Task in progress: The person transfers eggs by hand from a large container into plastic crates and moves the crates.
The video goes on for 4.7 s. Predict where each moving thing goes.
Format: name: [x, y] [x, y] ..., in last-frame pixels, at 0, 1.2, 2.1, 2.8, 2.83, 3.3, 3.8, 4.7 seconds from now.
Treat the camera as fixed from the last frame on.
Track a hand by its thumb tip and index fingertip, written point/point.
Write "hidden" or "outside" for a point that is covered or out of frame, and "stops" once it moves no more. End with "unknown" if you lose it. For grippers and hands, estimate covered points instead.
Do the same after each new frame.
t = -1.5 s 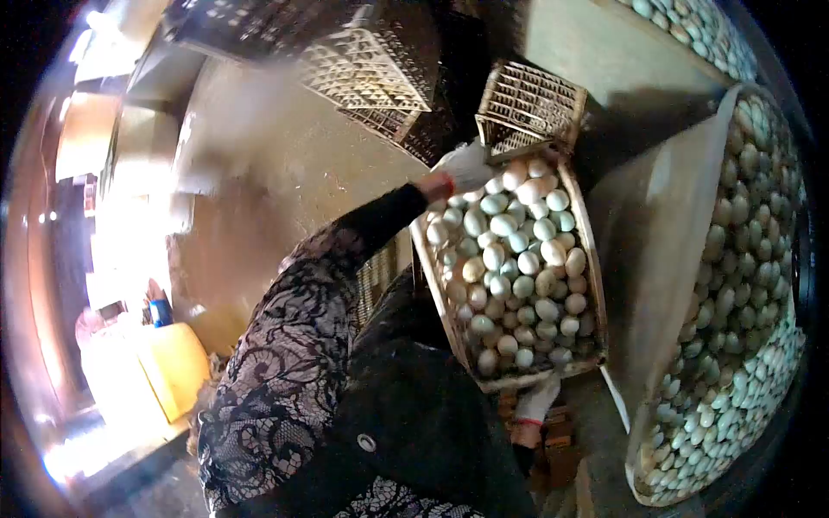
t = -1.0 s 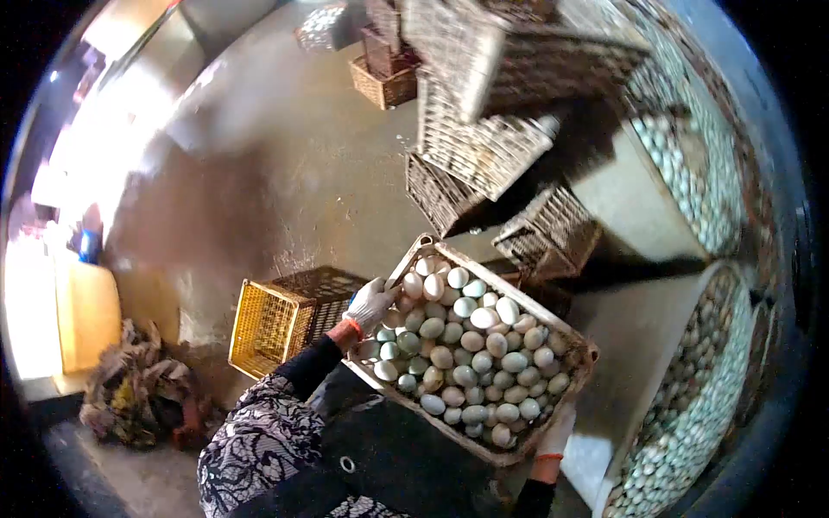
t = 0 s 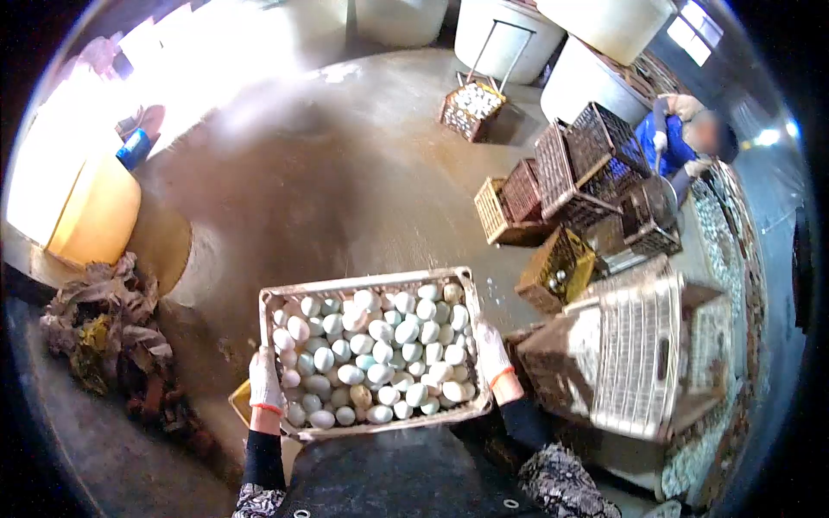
white plastic crate full of eggs: [373, 352] [391, 278] stops
left hand: [264, 345]/[276, 354] [336, 238]/[332, 243] [330, 239]/[322, 227] [441, 279]/[441, 258] [440, 279]/[440, 256] [392, 259]/[394, 240] [398, 309]/[398, 303] [479, 400]/[479, 395]
right hand: [480, 317]/[469, 328] [469, 294]/[460, 298] [460, 327]/[462, 317] outside outside [367, 497]/[364, 498] [346, 453]/[340, 455] [411, 480]/[413, 474]

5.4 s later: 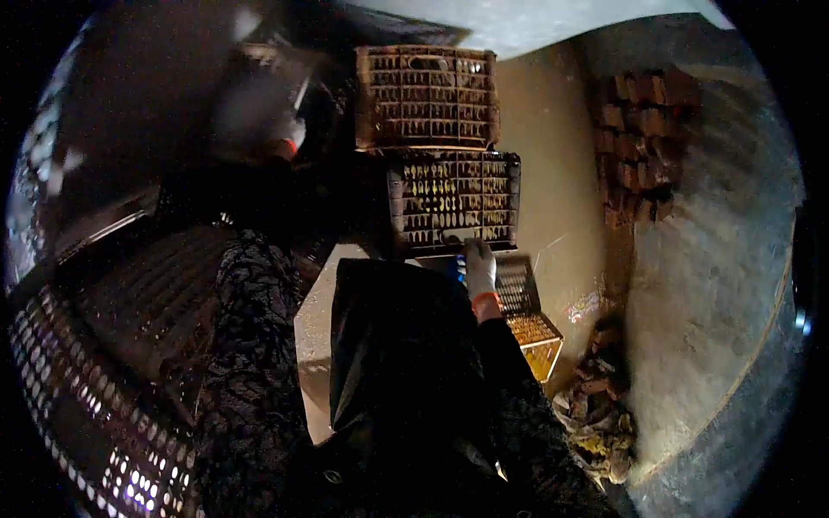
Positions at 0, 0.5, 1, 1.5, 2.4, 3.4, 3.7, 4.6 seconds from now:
brownish plastic crate: [272, 104] [290, 135] [253, 124] [443, 128] [493, 100] [472, 106] stops
left hand: [293, 114]/[285, 106] [242, 117]/[236, 114] [121, 124]/[113, 128] [192, 103]/[185, 124] [391, 101]/[367, 80] outside outside outside
right hand: [474, 242]/[468, 240] [453, 238]/[455, 233] [460, 246]/[453, 238] [593, 163]/[570, 149] [600, 154]/[585, 147] outside unknown

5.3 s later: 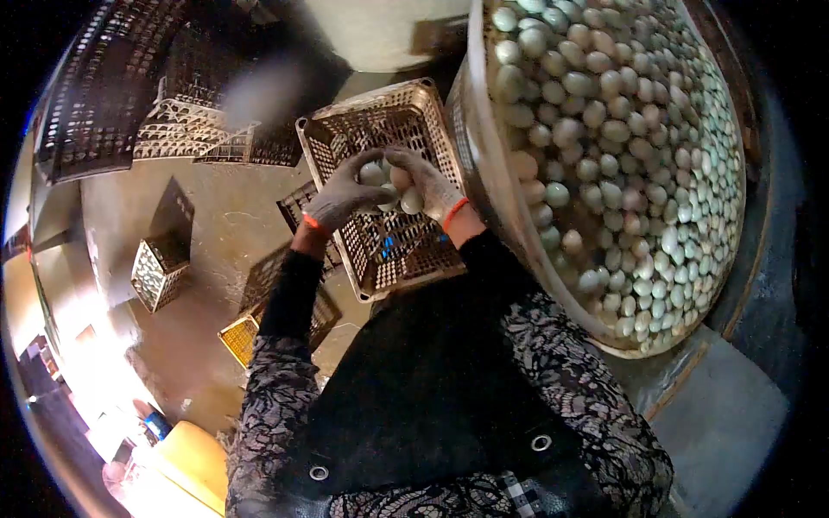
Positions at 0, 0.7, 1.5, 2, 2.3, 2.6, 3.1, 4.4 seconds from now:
handful of eggs: [390, 183] [385, 167] [383, 201] [383, 201] [383, 201] [383, 201] [383, 201] hidden
handful of eggs: hidden hidden [561, 211] [586, 223] [602, 197] [412, 139] [403, 146] hidden
left hand: [396, 193]/[390, 158] [377, 165]/[375, 148] [536, 225]/[570, 186] [586, 231]/[592, 194] [592, 221]/[604, 148] [417, 158]/[415, 98] [405, 149]/[402, 127] [540, 238]/[577, 190]
right hand: [397, 150]/[385, 153] [393, 175]/[400, 170] [562, 232]/[564, 211] [609, 219]/[590, 198] [611, 205]/[599, 169] [415, 115]/[413, 108] [408, 132]/[405, 136] [595, 259]/[600, 234]

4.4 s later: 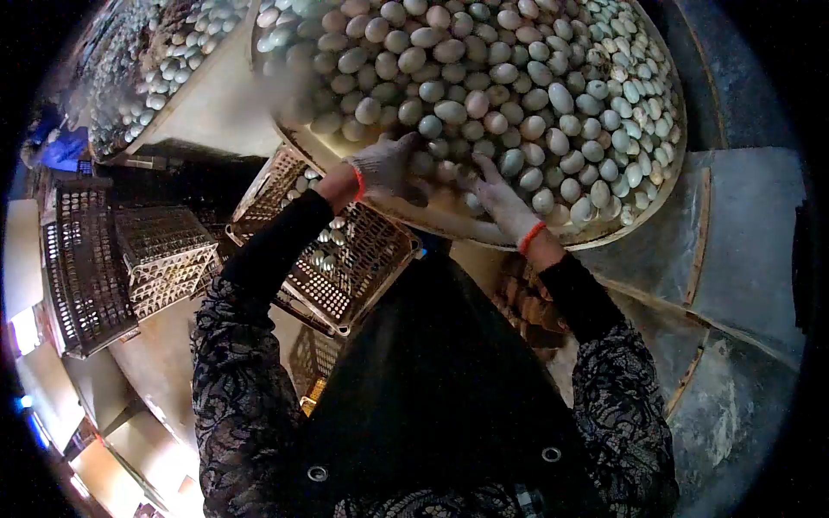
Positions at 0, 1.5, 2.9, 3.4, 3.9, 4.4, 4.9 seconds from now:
handful of eggs: [447, 175] [411, 118] [304, 205] hidden hidden hidden hidden
left hand: [415, 196]/[420, 134] [414, 129]/[410, 85] [295, 218]/[290, 218] [352, 175]/[342, 132] [431, 189]/[436, 146] [446, 169]/[445, 142] [448, 192]/[436, 147]
right hand: [469, 176]/[471, 151] [428, 85]/[420, 79] [310, 204]/[302, 196] [453, 200]/[450, 178] [453, 179]/[455, 165] [466, 139]/[445, 149] [458, 143]/[435, 144]

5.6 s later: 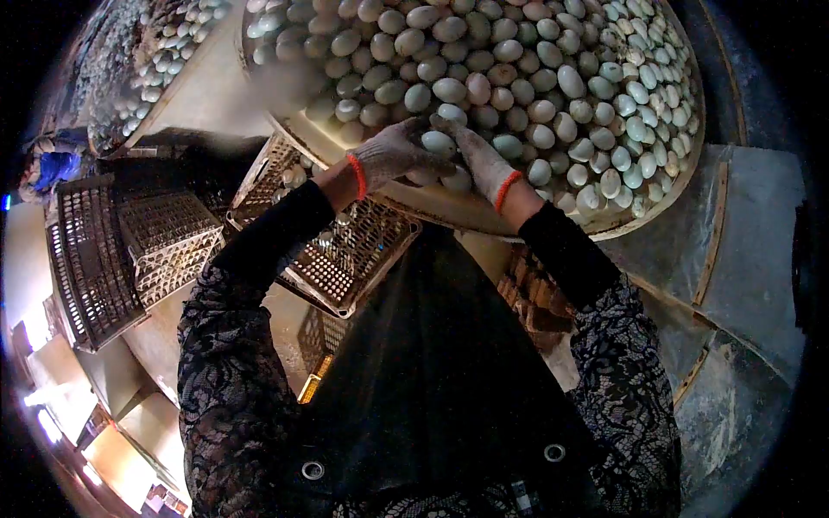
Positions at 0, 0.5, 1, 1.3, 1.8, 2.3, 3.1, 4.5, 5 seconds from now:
handful of eggs: [440, 153] [431, 146] [428, 127] [228, 186] [345, 239] [341, 233] hidden hidden hidden
single egg: hidden hidden hidden hidden hidden hidden hidden [251, 300] [275, 313]
left hand: [451, 166]/[451, 131] [443, 147]/[439, 117] [446, 134]/[434, 85] [269, 192]/[249, 127] [342, 237]/[343, 231] [347, 236]/[336, 228] [318, 232]/[303, 225] [244, 298]/[252, 288] [271, 313]/[276, 302]
right hand: [445, 135]/[428, 120] [436, 119]/[420, 111] [448, 97]/[437, 75] [233, 162]/[243, 159] [331, 225]/[334, 224] [345, 233]/[345, 228] [402, 128]/[404, 102] [249, 301]/[240, 294] [286, 312]/[261, 311]

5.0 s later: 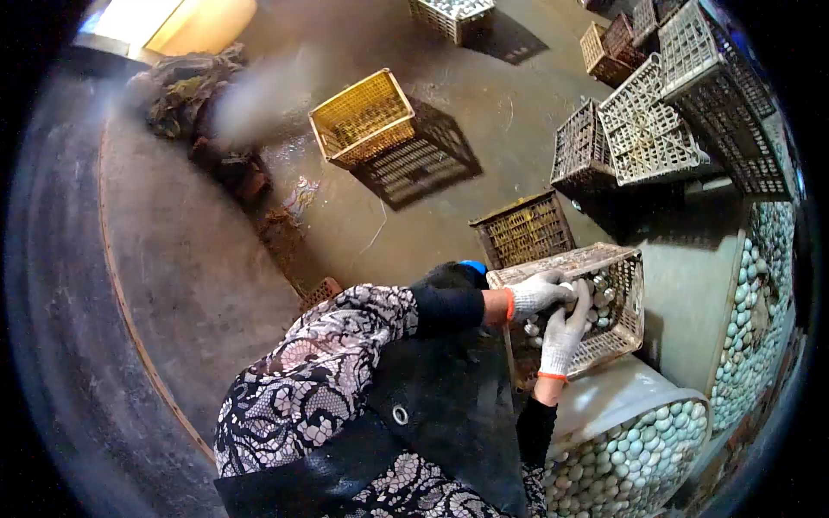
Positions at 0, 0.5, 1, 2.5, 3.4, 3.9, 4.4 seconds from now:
single egg: [567, 290] [398, 192] hidden hidden hidden hidden hidden
handful of eggs: hidden hidden hidden hidden [533, 479] [536, 480] [564, 505]
left hand: [572, 293]/[570, 292] [406, 186]/[404, 185] [356, 132]/[355, 135] [540, 473]/[567, 475] [530, 476]/[551, 473] [537, 485]/[558, 482] [564, 504]/[590, 505]
right hand: [562, 309]/[582, 284] [517, 327]/[529, 315] [444, 245]/[452, 236] [493, 496]/[504, 493] [530, 491]/[536, 481] [526, 481]/[541, 482] [559, 512]/[573, 506]

